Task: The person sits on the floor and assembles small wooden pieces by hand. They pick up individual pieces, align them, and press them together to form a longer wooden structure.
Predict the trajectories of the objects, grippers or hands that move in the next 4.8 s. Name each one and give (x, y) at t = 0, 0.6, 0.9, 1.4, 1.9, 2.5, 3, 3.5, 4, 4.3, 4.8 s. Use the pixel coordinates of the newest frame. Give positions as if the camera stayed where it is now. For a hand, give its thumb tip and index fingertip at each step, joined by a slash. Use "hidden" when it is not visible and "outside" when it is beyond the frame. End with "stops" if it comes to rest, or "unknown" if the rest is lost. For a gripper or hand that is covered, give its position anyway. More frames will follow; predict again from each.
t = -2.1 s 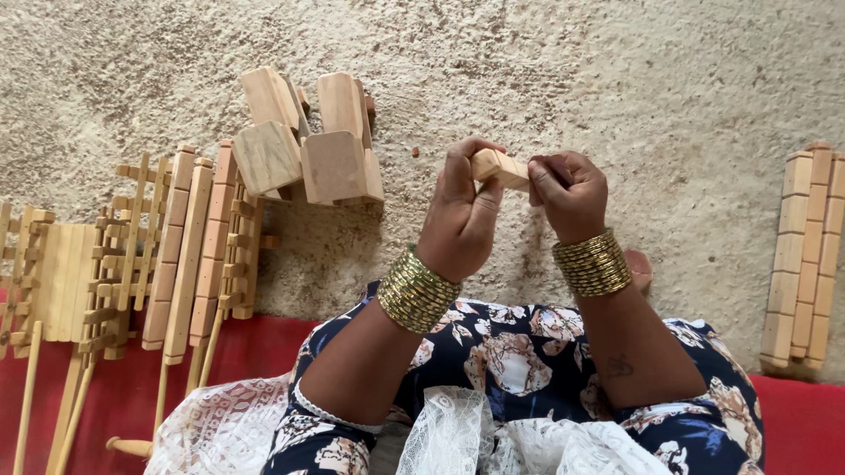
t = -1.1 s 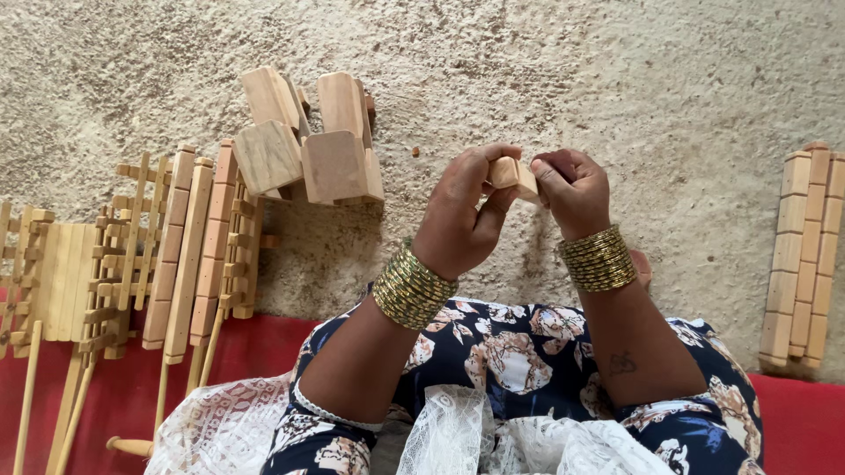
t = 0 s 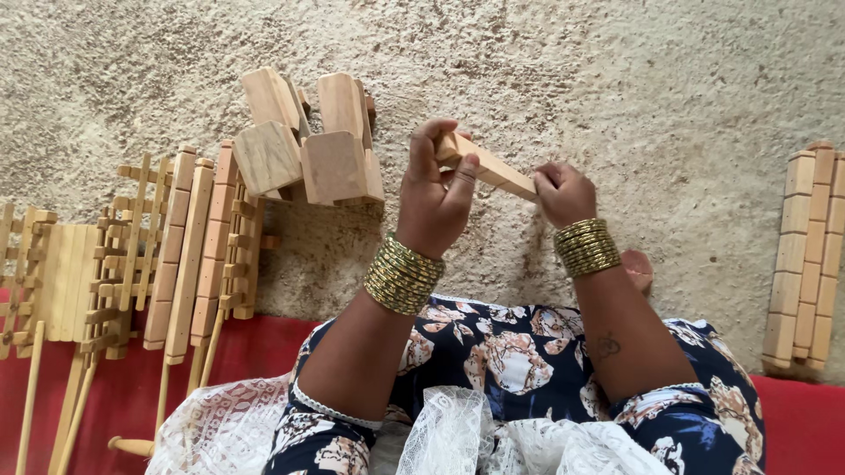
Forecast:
long notched wooden stick: (494, 170) (492, 172) (490, 170) (461, 174) (466, 176) (466, 181) (481, 189) (467, 177) (468, 179) (468, 179) (488, 184)
left hand: (474, 155)/(457, 122) (454, 140)/(452, 126) (458, 168)/(465, 144) (398, 146)/(383, 138) (391, 151)/(376, 143) (389, 152)/(382, 148) (442, 144)/(448, 138) (395, 129)/(398, 116) (398, 132)/(399, 119) (412, 138)/(409, 142) (431, 154)/(431, 153)
right hand: (536, 171)/(536, 170) (552, 178)/(546, 173) (511, 179)/(496, 155) (527, 194)/(516, 167) (547, 202)/(541, 173) (522, 190)/(504, 162) (503, 207)/(492, 175) (504, 203)/(495, 166) (511, 194)/(497, 162) (517, 188)/(497, 169) (538, 187)/(532, 160)

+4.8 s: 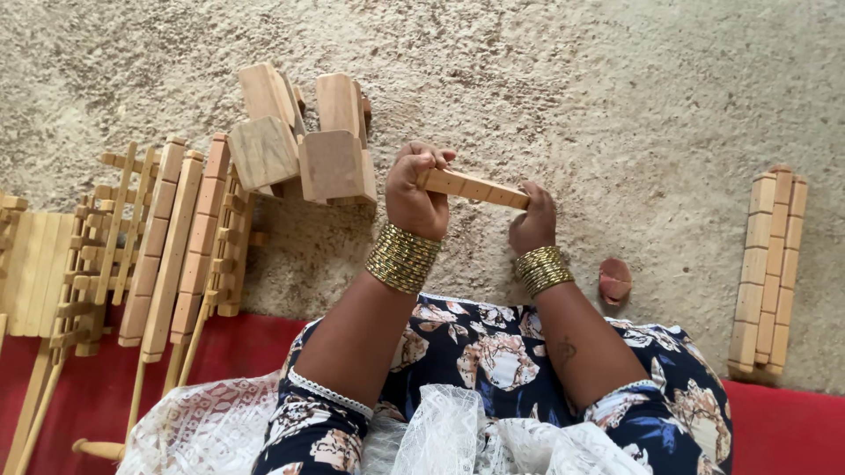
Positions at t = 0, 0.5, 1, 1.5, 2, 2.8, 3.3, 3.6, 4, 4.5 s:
long notched wooden stick: (478, 190) (477, 195) (501, 202) (472, 181) (385, 135) (429, 104) (416, 129) (386, 115) (364, 106) (404, 117)
small reddish sandpaper piece: hidden hidden hidden hidden hidden (485, 215) (456, 233) (456, 236) (468, 218) (486, 212)
left hand: (425, 158)/(425, 157) (456, 177)/(457, 143) (456, 180)/(445, 177) (387, 150)/(383, 153) (411, 138)/(426, 154) (443, 141)/(454, 151) (421, 141)/(433, 144) (409, 141)/(412, 138) (406, 144)/(410, 142) (424, 148)/(425, 144)
right hand: (525, 196)/(519, 169) (469, 195)/(476, 175) (482, 198)/(481, 178) (543, 200)/(550, 183) (485, 232)/(495, 226) (492, 239)/(474, 204) (475, 227)/(461, 216) (471, 231)/(463, 218) (482, 225)/(477, 200) (494, 224)/(480, 203)

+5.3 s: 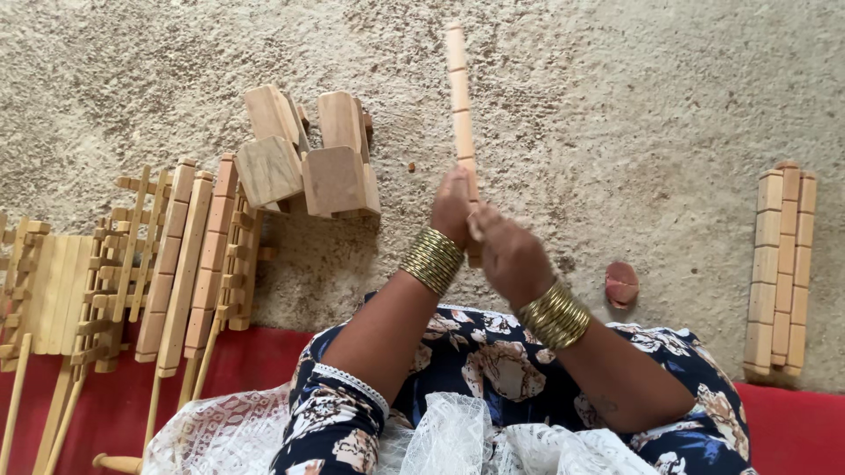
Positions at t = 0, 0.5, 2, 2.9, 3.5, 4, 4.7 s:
long notched wooden stick: (465, 142) (521, 176) (484, 194) (474, 191) (490, 196) (482, 194) (476, 196)
left hand: (456, 173)/(474, 181) (507, 199)/(508, 212) (467, 180)/(480, 200) (405, 166)/(410, 175) (414, 171)/(423, 171) (437, 164)/(431, 173) (390, 166)/(403, 160)
right hand: (484, 229)/(477, 222) (518, 191)/(520, 194) (481, 219)/(467, 209) (494, 205)/(472, 188) (481, 226)/(462, 197) (546, 193)/(542, 171) (530, 197)/(513, 173)

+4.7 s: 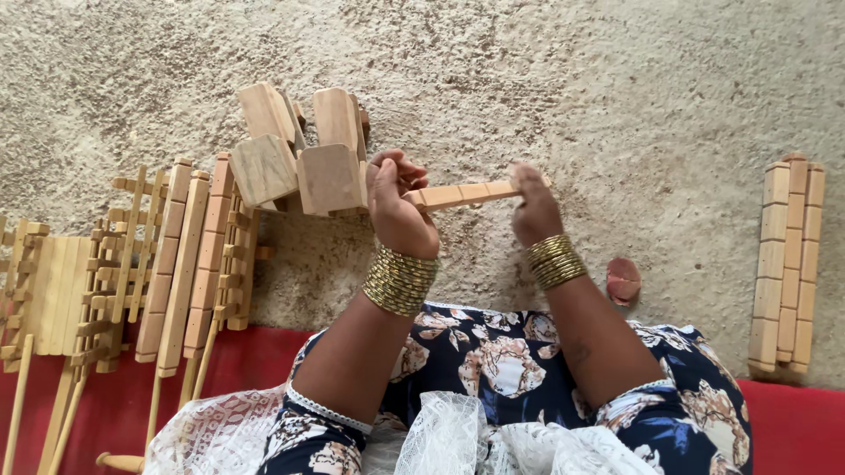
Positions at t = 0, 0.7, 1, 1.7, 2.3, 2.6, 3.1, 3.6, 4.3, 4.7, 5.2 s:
small reddish sandpaper piece: hidden (493, 180) (488, 190) (473, 217) (476, 214) (492, 200) (516, 188) (489, 209) (518, 195) stops
left hand: (387, 163)/(400, 157) (415, 151)/(419, 154) (420, 160)/(435, 164) (433, 161)/(447, 169) (401, 144)/(413, 152) (435, 158)/(444, 160) (467, 175)/(472, 176) (430, 154)/(437, 158) (453, 171)/(456, 174) (380, 148)/(395, 163) (431, 162)/(428, 171)
right hand: (531, 192)/(513, 168) (511, 203)/(497, 179) (537, 199)/(527, 179) (479, 212)/(474, 179) (469, 206)/(466, 198) (479, 207)/(479, 198) (497, 192)/(499, 178) (475, 206)/(475, 204) (496, 198)/(500, 188) (506, 194)/(513, 175) (507, 190)/(508, 182)

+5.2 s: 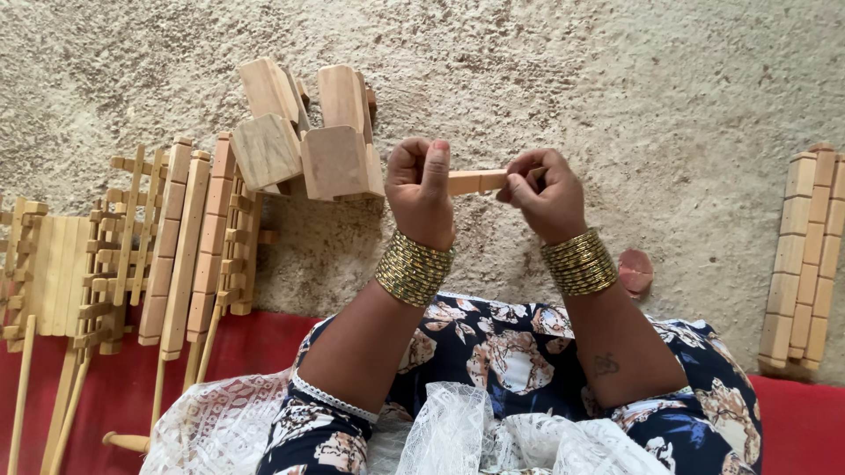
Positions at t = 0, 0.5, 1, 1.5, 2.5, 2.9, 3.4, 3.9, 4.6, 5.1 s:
long notched wooden stick: (478, 181) (471, 173) (478, 176) (468, 169) (476, 169) (482, 175) (482, 177) (500, 188) (498, 185) (492, 191)
small reddish sandpaper piece: (526, 181) (528, 180) (545, 173) (540, 183) (556, 179) hidden hidden hidden hidden hidden
left hand: (441, 146)/(437, 156) (412, 127)/(413, 136) (423, 131)/(422, 141) (407, 124)/(402, 131) (418, 129)/(399, 127) (424, 137)/(414, 147) (432, 139)/(421, 149) (455, 172)/(456, 173) (417, 148)/(434, 162) (412, 160)/(432, 168)
right hand: (518, 176)/(519, 168) (518, 187)/(519, 181) (536, 171)/(540, 166) (532, 187)/(532, 183) (559, 184)/(564, 173) (492, 172)/(489, 156) (559, 154)/(547, 145) (489, 191)/(470, 178) (478, 191)/(465, 179) (557, 163)/(540, 171)

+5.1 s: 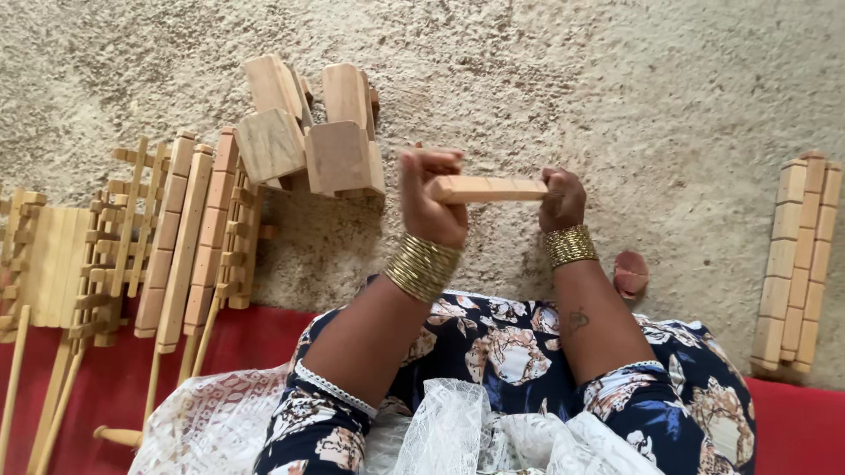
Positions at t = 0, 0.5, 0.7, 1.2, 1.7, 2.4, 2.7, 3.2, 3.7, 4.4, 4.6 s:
long notched wooden stick: (491, 190) (427, 215) (375, 240) (219, 334) (135, 369) (187, 254) (194, 237) stops
small reddish sandpaper piece: hidden hidden hidden hidden hidden hidden hidden hidden hidden (757, 339) (732, 349)
left hand: (413, 158)/(433, 166) (362, 201)/(378, 212) (269, 257)/(306, 253) (120, 404)/(171, 344) outside/(98, 406) (198, 329)/(180, 317) (236, 310)/(220, 296) (245, 296)/(221, 290) (276, 293)/(285, 258) (677, 299)/(683, 287) (753, 321)/(751, 312)
right hand: (556, 166)/(538, 174) (565, 166)/(547, 178) (542, 161)/(513, 180) (374, 175)/(353, 187) (276, 216)/(270, 217) (264, 271)/(247, 239) (261, 275)/(250, 262) (262, 288)/(231, 275) (304, 289)/(280, 268) (757, 319)/(760, 323) (732, 324)/(727, 331)

